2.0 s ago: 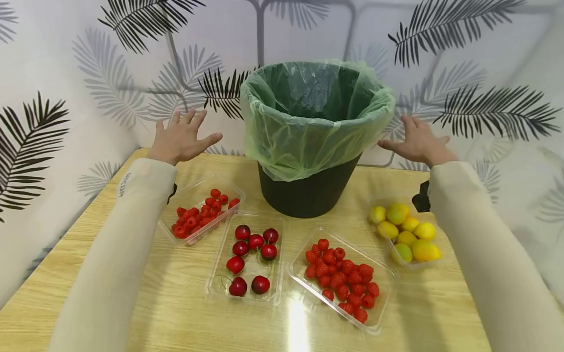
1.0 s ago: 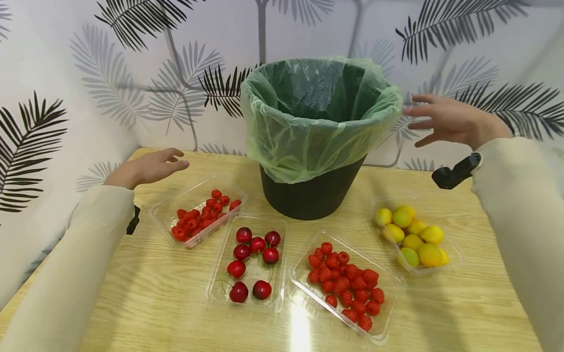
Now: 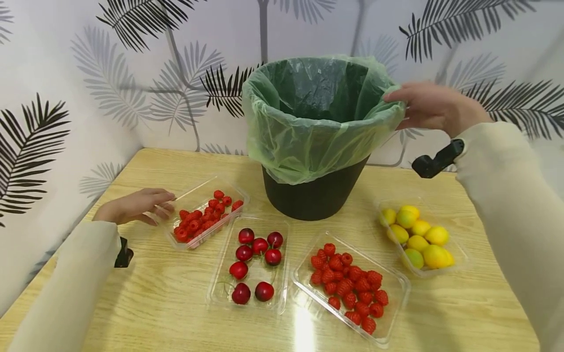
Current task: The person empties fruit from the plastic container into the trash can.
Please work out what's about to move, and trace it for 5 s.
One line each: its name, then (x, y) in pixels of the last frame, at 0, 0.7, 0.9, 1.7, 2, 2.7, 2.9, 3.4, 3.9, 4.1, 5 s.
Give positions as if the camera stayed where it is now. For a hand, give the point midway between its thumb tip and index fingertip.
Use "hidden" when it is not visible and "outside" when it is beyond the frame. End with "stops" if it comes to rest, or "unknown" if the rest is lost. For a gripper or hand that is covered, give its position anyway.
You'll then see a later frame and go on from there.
clear plastic raspberry container: (202, 212) (202, 213) (202, 213) (198, 218) (198, 220) (197, 224) (198, 224) (199, 227) (194, 221) (191, 210) (177, 149)
left hand: (186, 197) (188, 212) (187, 213) (181, 220) (179, 221) (181, 224) (191, 221) (199, 218) (194, 212) (191, 202) (172, 146)

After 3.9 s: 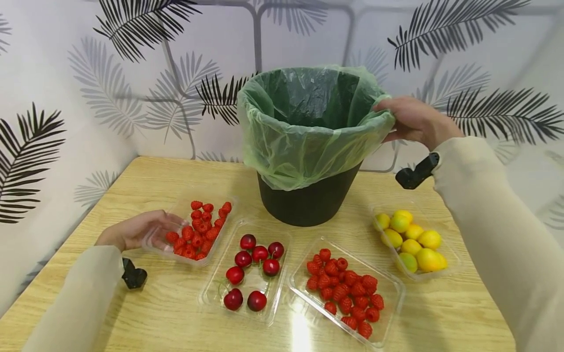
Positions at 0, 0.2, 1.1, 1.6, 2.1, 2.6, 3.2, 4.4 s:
clear plastic raspberry container: (189, 227) (187, 216) (173, 156) (170, 125) (176, 92) (203, 65) (245, 61) (274, 64)
left hand: (190, 218) (187, 209) (168, 153) (160, 116) (169, 87) (188, 59) (227, 57) (254, 68)

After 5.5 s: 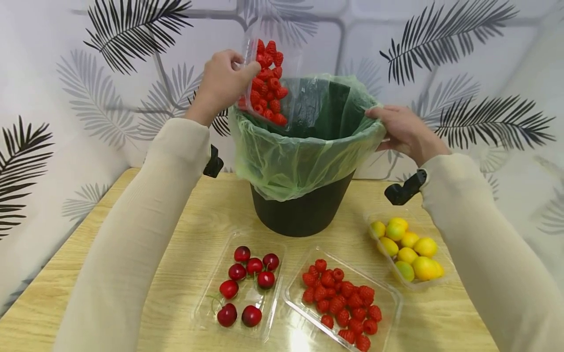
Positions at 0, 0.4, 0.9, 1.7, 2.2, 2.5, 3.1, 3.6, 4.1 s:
clear plastic raspberry container: (270, 74) (271, 70) (272, 66) (273, 58) (279, 58) (280, 57) (280, 53) (263, 44) (216, 43)
left hand: (255, 74) (257, 72) (255, 69) (262, 60) (266, 61) (267, 61) (269, 61) (248, 49) (208, 38)

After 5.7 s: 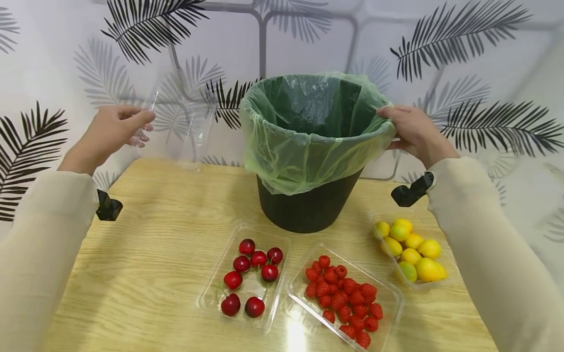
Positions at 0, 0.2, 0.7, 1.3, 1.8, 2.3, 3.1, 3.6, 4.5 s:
clear plastic raspberry container: (176, 122) (178, 142) (177, 178) (182, 201) (181, 208) stops
left hand: (165, 119) (169, 135) (174, 168) (178, 189) (176, 198) (167, 190) (178, 174) (202, 180) (231, 212)

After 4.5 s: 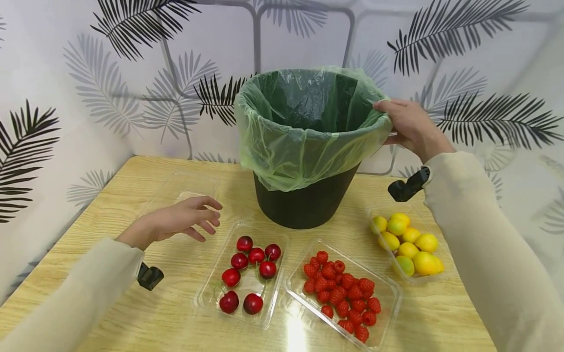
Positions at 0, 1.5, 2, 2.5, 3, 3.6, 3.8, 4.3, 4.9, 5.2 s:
clear plastic cherry container: (242, 273) (242, 274) (243, 267) (238, 264) (232, 249) (220, 227) (215, 222) (202, 200) (180, 160) (180, 133)
left hand: (227, 210) (241, 247) (238, 242) (234, 240) (228, 232) (217, 212) (214, 206) (202, 182) (178, 146) (174, 122)

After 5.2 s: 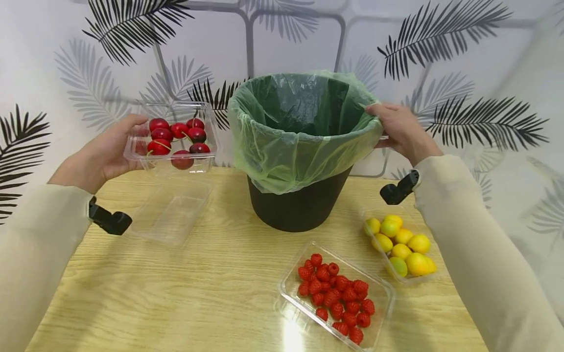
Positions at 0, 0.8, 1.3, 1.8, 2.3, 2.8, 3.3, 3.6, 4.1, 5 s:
clear plastic cherry container: (173, 137) (182, 84) (196, 61) (219, 57) (241, 56) (251, 54) (256, 56) (259, 54) (265, 52) (273, 48)
left hand: (167, 126) (163, 68) (177, 48) (196, 41) (222, 44) (226, 38) (232, 40) (236, 39) (245, 41) (253, 38)

